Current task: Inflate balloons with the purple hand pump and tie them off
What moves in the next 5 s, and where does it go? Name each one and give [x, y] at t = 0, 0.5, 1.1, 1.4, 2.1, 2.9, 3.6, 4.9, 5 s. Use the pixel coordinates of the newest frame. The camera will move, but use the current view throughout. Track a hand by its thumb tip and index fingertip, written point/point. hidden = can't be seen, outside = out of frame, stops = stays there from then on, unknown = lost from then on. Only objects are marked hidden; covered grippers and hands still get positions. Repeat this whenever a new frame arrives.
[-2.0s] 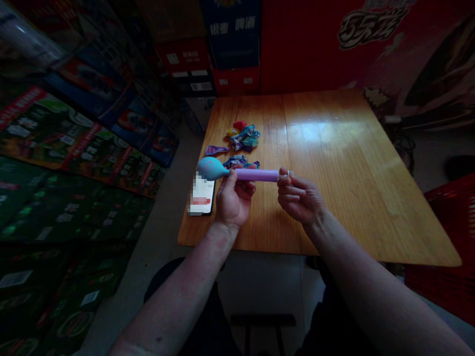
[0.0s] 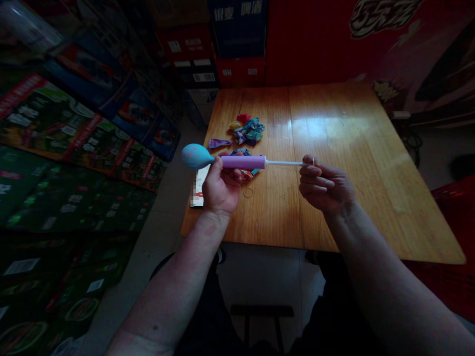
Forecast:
purple hand pump: [243, 162] [259, 170] [252, 167] [258, 169] [257, 170] [256, 170] [255, 168] [257, 169] [241, 164]
light blue balloon with pink print: [196, 156] [212, 161] [203, 157] [212, 160] [212, 161] [210, 160] [208, 159] [210, 158] [194, 157]
left hand: [224, 155]/[233, 159] [237, 160]/[244, 160] [226, 155]/[236, 157] [236, 161]/[244, 161] [235, 159]/[244, 161] [230, 157]/[239, 160] [229, 156]/[238, 160] [229, 156]/[240, 158] [219, 153]/[231, 156]
right hand: [300, 165]/[303, 163] [287, 171]/[289, 168] [295, 166]/[298, 165] [286, 171]/[286, 169] [287, 172]/[287, 168] [291, 169]/[292, 168] [296, 169]/[298, 167] [289, 169]/[291, 167] [296, 166]/[298, 164]

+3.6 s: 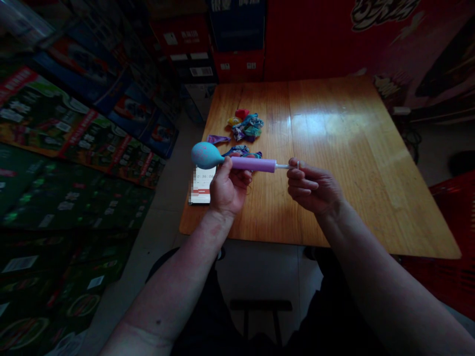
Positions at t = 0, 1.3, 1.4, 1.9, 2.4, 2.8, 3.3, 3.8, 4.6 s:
purple hand pump: [253, 164] [255, 165] [239, 160] [254, 168] [255, 166] [241, 160] [252, 168] [258, 167] [254, 165]
light blue balloon with pink print: [206, 155] [207, 154] [191, 152] [208, 156] [204, 152] [190, 151] [206, 155] [210, 157] [201, 157]
left hand: [227, 152]/[236, 156] [227, 151]/[238, 154] [217, 149]/[229, 152] [229, 156]/[239, 158] [231, 155]/[241, 158] [217, 150]/[229, 153] [226, 154]/[235, 157] [234, 157]/[242, 159] [226, 152]/[236, 150]
right hand: [295, 165]/[297, 163] [288, 166]/[290, 163] [294, 163]/[297, 160] [283, 168]/[285, 166] [282, 170]/[281, 167] [293, 163]/[295, 162] [286, 167]/[286, 166] [285, 168]/[286, 166] [296, 166]/[296, 164]

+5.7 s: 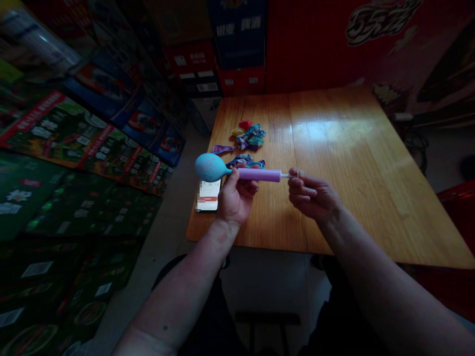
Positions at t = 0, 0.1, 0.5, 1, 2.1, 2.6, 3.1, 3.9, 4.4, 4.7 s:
purple hand pump: [259, 175] [244, 167] [257, 175] [258, 176] [249, 174] [252, 175] [251, 176] [252, 182] [254, 181] [237, 170]
light blue balloon with pink print: [211, 167] [193, 165] [209, 166] [210, 167] [199, 168] [200, 170] [201, 167] [203, 171] [203, 174] [183, 165]
left hand: [232, 163]/[242, 164] [227, 162]/[238, 162] [231, 163]/[242, 163] [233, 165]/[243, 166] [225, 163]/[236, 167] [224, 165]/[234, 166] [228, 167]/[236, 168] [229, 170]/[238, 169] [229, 170]/[238, 170] [220, 167]/[229, 167]
right hand: [298, 174]/[299, 171] [304, 171]/[306, 167] [295, 173]/[296, 172] [291, 175]/[291, 173] [293, 174]/[294, 172] [288, 175]/[290, 171] [280, 178]/[282, 174] [281, 181]/[282, 180] [282, 180]/[285, 178] [289, 177]/[291, 173]

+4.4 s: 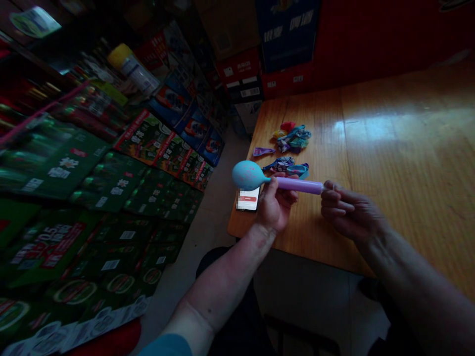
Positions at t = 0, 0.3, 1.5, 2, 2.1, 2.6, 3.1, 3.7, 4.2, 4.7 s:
purple hand pump: [299, 185] [281, 173] [297, 181] [298, 180] [291, 177] [287, 174] [302, 181] [304, 181] [304, 177] [297, 175]
light blue balloon with pink print: [248, 175] [231, 166] [246, 166] [246, 170] [240, 169] [236, 167] [250, 166] [249, 164] [252, 166] [242, 168]
left hand: [273, 172]/[282, 173] [264, 169]/[273, 169] [275, 171]/[284, 172] [274, 170]/[284, 171] [267, 168]/[276, 169] [266, 168]/[275, 166] [276, 171]/[286, 171] stops
right hand: [332, 185]/[337, 183] [341, 183]/[345, 178] [328, 185]/[330, 184] [333, 181]/[335, 181] [339, 180]/[341, 180] [343, 178]/[346, 178] [341, 181]/[343, 180] [342, 181]/[344, 179] [338, 179]/[340, 177] [352, 178]/[356, 175]

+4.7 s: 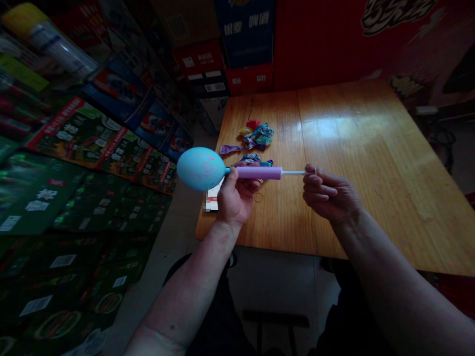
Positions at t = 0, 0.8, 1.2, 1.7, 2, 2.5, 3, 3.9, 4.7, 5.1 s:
purple hand pump: [258, 173] [269, 177] [267, 178] [250, 171] [265, 175] [257, 169] [266, 176] [251, 171] [262, 177] [265, 181]
light blue balloon with pink print: [201, 169] [211, 168] [211, 172] [192, 172] [206, 161] [202, 161] [208, 172] [192, 168] [200, 164] [210, 172]
right hand: [305, 173]/[307, 170] [305, 173]/[308, 173] [300, 174]/[302, 174] [308, 171]/[310, 173] [302, 174]/[304, 174] [307, 170]/[312, 168] [300, 173]/[301, 173] [308, 170]/[309, 172] [298, 174]/[301, 175] [298, 180]/[299, 179]

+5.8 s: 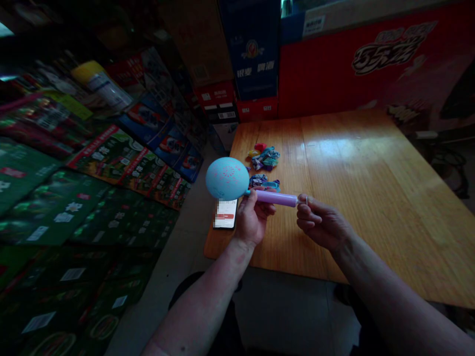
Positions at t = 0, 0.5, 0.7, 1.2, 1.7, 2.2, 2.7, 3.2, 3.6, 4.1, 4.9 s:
purple hand pump: [276, 198] [262, 191] [274, 198] [262, 191] [276, 198] [279, 196] [283, 219] [338, 227] [340, 240] outside outside
light blue balloon with pink print: [227, 179] [209, 179] [220, 184] [211, 175] [224, 181] [220, 186] [233, 188] [171, 265] [195, 328] outside outside
left hand: [252, 186]/[261, 189] [247, 186]/[254, 187] [251, 187]/[259, 187] [246, 184]/[255, 185] [249, 186]/[260, 186] [260, 188]/[268, 188] [268, 210]/[275, 209] [220, 266]/[226, 275] [260, 339]/[266, 348] outside outside
right hand: [307, 198]/[305, 199] [315, 197]/[315, 195] [308, 197]/[308, 198] [312, 195]/[313, 194] [308, 197]/[310, 198] [306, 197]/[306, 196] [297, 224]/[304, 237] [355, 247]/[352, 249] [353, 279]/[354, 258] outside unknown

